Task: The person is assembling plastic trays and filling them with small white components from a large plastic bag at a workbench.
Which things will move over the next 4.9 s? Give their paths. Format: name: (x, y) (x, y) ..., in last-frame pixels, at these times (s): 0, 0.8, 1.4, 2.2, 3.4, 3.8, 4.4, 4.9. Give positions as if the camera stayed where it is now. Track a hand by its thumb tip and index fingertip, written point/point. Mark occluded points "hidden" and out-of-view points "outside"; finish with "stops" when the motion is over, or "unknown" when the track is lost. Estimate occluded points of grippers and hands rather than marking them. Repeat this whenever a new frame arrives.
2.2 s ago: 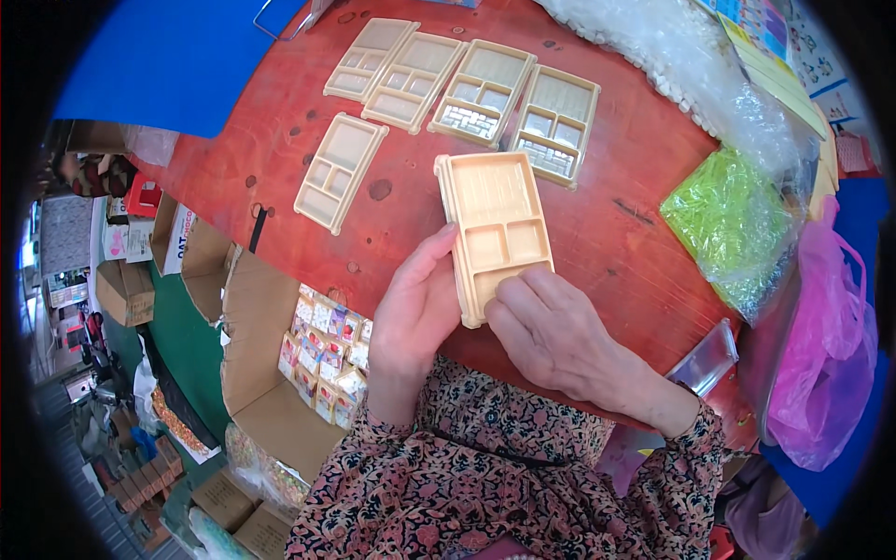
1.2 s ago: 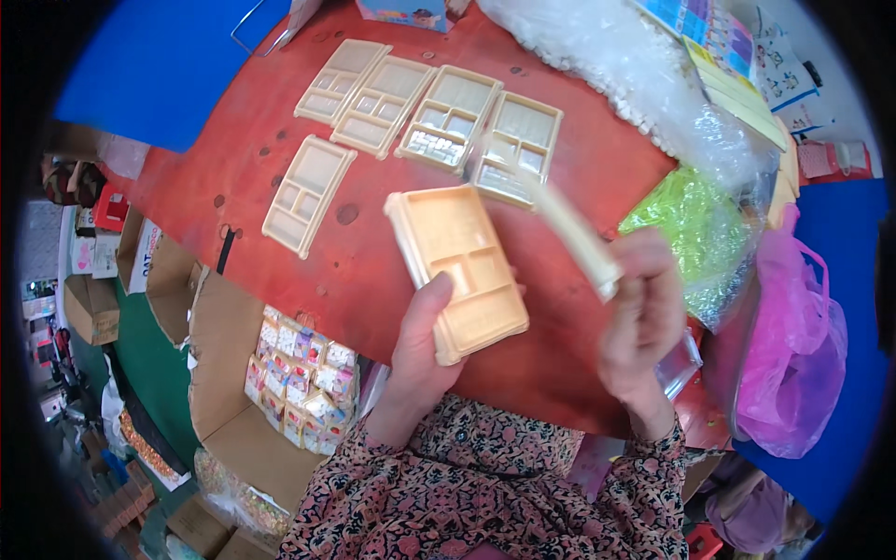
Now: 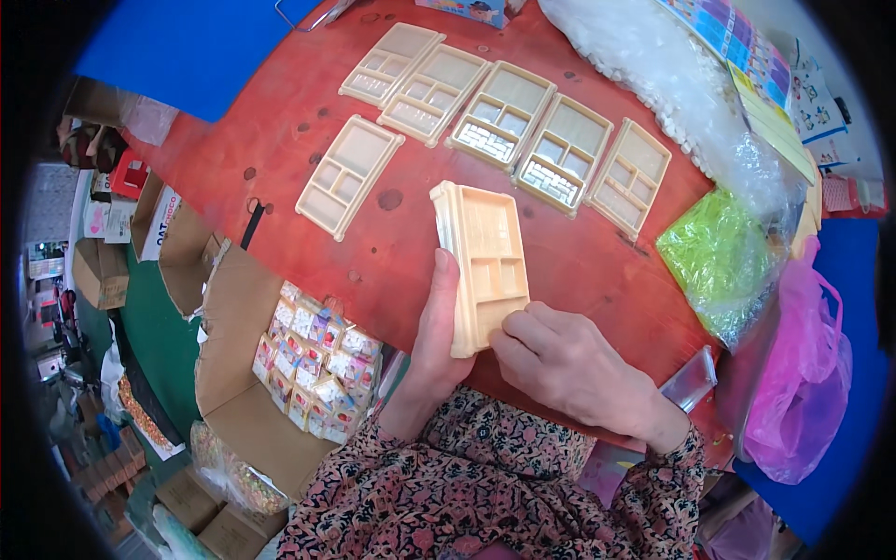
beige compartment tray: (484, 266) (478, 255) (413, 208) (373, 191) stops
beige compartment tray: hidden (429, 276) (300, 311) (323, 273) (437, 266) (447, 248) (463, 254) (456, 252)
stack of beige trays: (473, 270) (424, 278) (297, 313) (320, 277) (363, 288) (394, 305) (557, 311) (557, 311)
beige compartment tray: hidden hidden hidden hidden (365, 287) (395, 303) (559, 308) (559, 308)
left hand: (420, 254)/(492, 244) (386, 268)/(437, 244) (256, 316)/(313, 283) (273, 286)/(330, 239) (324, 297)/(364, 260) (381, 337)/(388, 290) (426, 296)/(435, 287) (427, 309)/(434, 304)
right hand: (515, 364)/(510, 348) (491, 340)/(490, 334) (406, 278)/(396, 264) (380, 343)/(358, 326) (458, 355)/(457, 349) (471, 343)/(465, 332) (500, 350)/(491, 332) (489, 341)/(486, 335)

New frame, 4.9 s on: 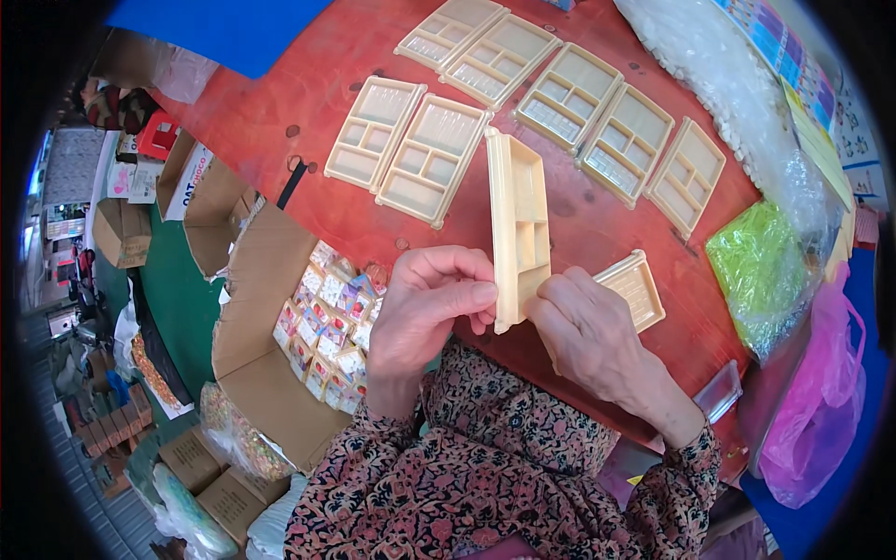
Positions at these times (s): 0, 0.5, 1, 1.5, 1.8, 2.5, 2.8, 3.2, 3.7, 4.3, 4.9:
beige compartment tray: (521, 230) (519, 233) (516, 242) (527, 234) (532, 238) (531, 244) (521, 248) (515, 255) (519, 240) (531, 238) (548, 231)
beige compartment tray: hidden hidden hidden hidden hidden hidden hidden hidden (501, 245) (498, 239) (489, 186)
left hand: (488, 286)/(494, 282) (489, 287)/(491, 287) (481, 297)/(481, 299) (482, 299)/(492, 298) (490, 303)/(493, 306) (497, 312)/(497, 312) (495, 314)/(496, 313) (484, 311)/(482, 314) (505, 328)/(506, 324) (494, 319)/(497, 315) (449, 238)/(450, 234)
right hand: (542, 326)/(542, 319) (536, 333)/(534, 323) (540, 343)/(534, 326) (536, 335)/(527, 321) (535, 344)/(524, 325) (531, 343)/(532, 331) (532, 344)/(531, 332) (543, 349)/(535, 333) (530, 330)/(525, 327) (557, 326)/(553, 329) (543, 293)/(548, 310)

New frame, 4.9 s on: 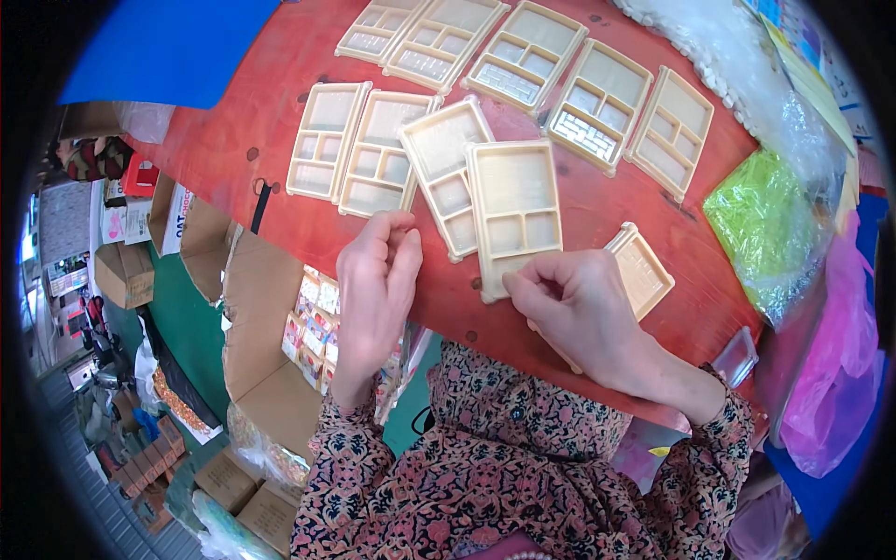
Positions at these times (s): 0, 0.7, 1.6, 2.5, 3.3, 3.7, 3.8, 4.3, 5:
beige compartment tray: (515, 217) (547, 227) (540, 222) (547, 216) stops
beige compartment tray: (448, 175) (470, 188) (466, 174) stops
stack of beige trays: (610, 291) (610, 291) (610, 291) (616, 291) (616, 316) (600, 329) (598, 333) (649, 290) (649, 219)
beige compartment tray: (613, 288) (613, 288) (613, 288) (614, 289) (611, 312) (591, 325) (588, 328) (662, 321) (674, 316)
left hand: (414, 239)/(416, 233) (429, 232)/(437, 207) (408, 199)/(424, 172) (512, 329)/(525, 309) (523, 388)/(533, 354) (504, 386)/(528, 383) (511, 393)/(535, 384) (619, 391)/(625, 326) (628, 301)/(636, 301)
right hand: (520, 285)/(529, 302) (546, 307)/(548, 290) (544, 289)/(545, 280) (583, 379)/(585, 366) (579, 401)/(579, 386) (552, 413)/(563, 398) (554, 419)/(563, 404) (642, 401)/(648, 394) (666, 380)/(671, 376)

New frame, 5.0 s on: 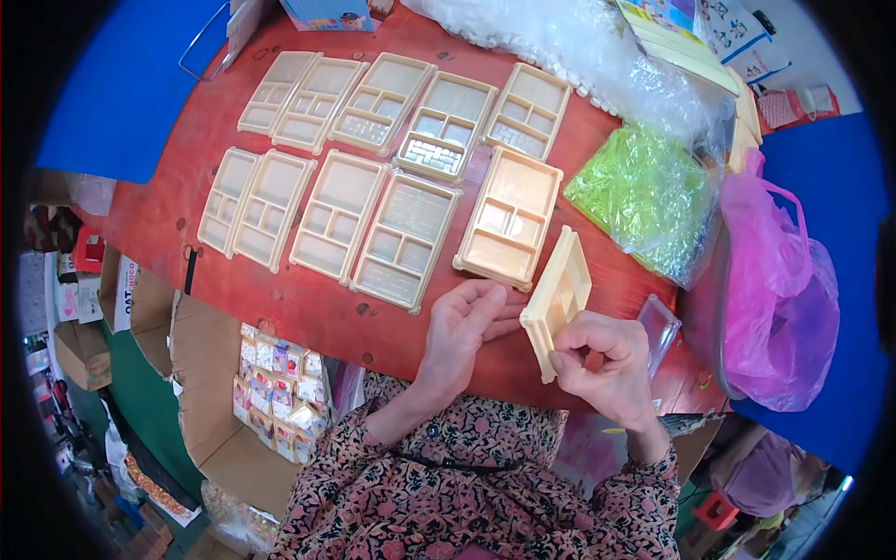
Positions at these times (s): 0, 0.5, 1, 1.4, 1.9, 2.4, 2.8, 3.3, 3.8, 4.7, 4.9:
stack of beige trays: (508, 218) (518, 240) (439, 267) (350, 223) (388, 107) (764, 129) (756, 142) (752, 135) stops
beige compartment tray: (559, 301) (569, 304) (570, 290) (508, 268) (492, 264) (500, 265) (496, 270) (548, 251) (555, 280) (553, 287) (556, 290)
left hand: (503, 296)/(516, 296) (483, 269)/(484, 231) (385, 287)/(393, 246) (293, 243)/(302, 212) (327, 120)/(339, 88) (768, 116)/(756, 101) (746, 138)/(746, 125) (638, 122)/(626, 109) (539, 317)/(540, 309) (525, 322)/(523, 321) (519, 330)/(517, 331)
right hand: (557, 360)/(560, 355) (566, 366)/(571, 363) (558, 361)/(565, 356) (496, 338)/(500, 338) (480, 337)/(483, 331) (461, 343)/(462, 333) (453, 351)/(441, 331) (528, 336)/(532, 330) (555, 322)/(550, 319) (548, 335)/(544, 331) (546, 342)/(544, 334)

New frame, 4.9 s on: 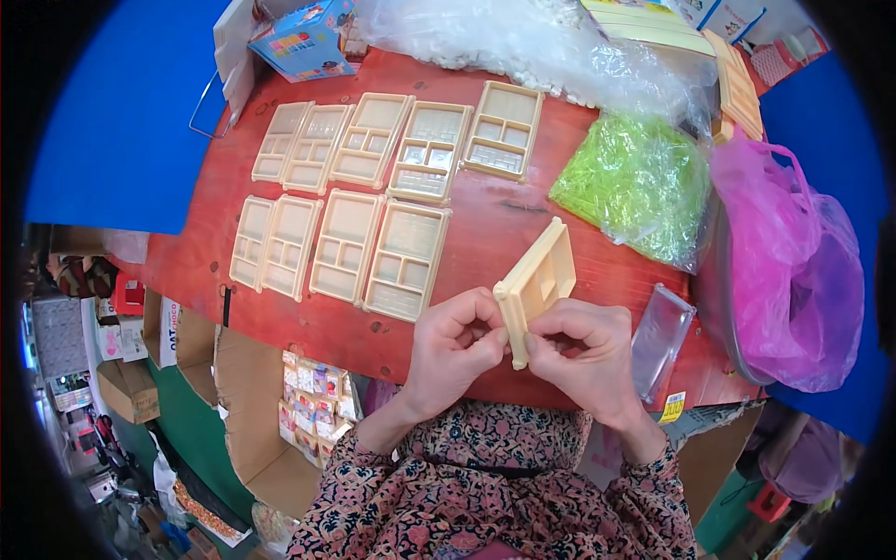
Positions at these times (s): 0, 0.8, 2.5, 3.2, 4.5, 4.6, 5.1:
beige compartment tray: (503, 130) (503, 130) (503, 155) (502, 159) stops
beige compartment tray: (538, 290) (642, 282) hidden (744, 96) hidden hidden hidden
beige compartment tray: (528, 286) (513, 284) (473, 271) stops
yellow label sheets: (648, 24) (648, 24) (638, 19) (727, 17) (737, 83) stops
left hand: (505, 332)/(502, 333) (464, 351)/(461, 351) (544, 252)/(530, 183) (544, 250)/(530, 184) (490, 63)/(478, 54) (493, 60)/(476, 60) outside
right hand: (530, 341)/(528, 333) (648, 349)/(658, 346) (705, 57)/(698, 43) (779, 75)/(776, 67) (580, 50)/(573, 48) (566, 44)/(560, 41) (473, 24)/(466, 13)

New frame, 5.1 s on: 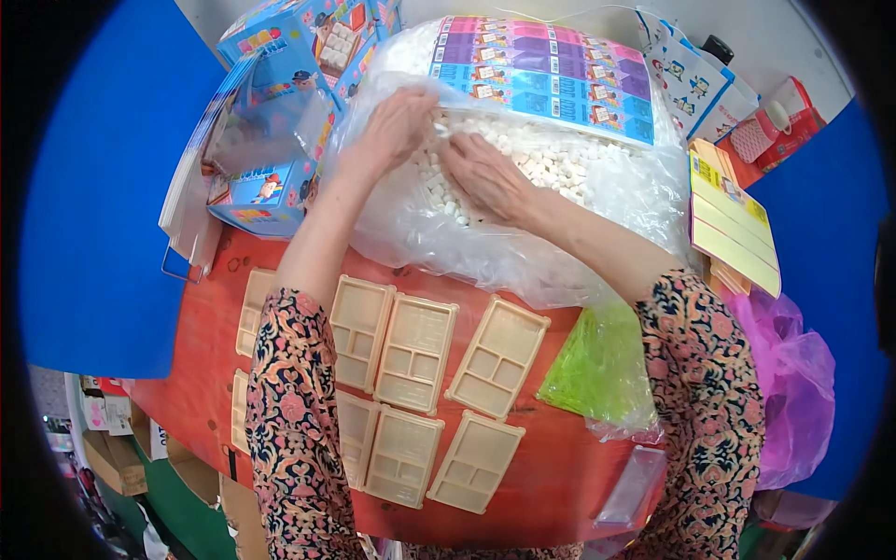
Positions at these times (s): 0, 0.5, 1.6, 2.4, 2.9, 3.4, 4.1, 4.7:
large clear bag of white pieces: (511, 171) (508, 172) (503, 218) stops
handful of small white pieces: hidden (430, 127) (479, 159) (421, 272) (396, 337) (416, 330) (422, 326) (425, 321)
left hand: (420, 118)/(429, 109) (429, 157)/(425, 143) (469, 125)/(474, 143) (409, 195)/(424, 202) (382, 279)/(397, 290) (408, 293)/(413, 302) (411, 320)/(410, 309) (436, 360)/(433, 355)
right hand: (459, 175)/(452, 161) (430, 137)/(427, 114) (478, 123)/(483, 138) (402, 246)/(418, 236) (376, 303)/(393, 300) (417, 291)/(423, 281) (435, 293)/(436, 279) (510, 338)/(515, 339)

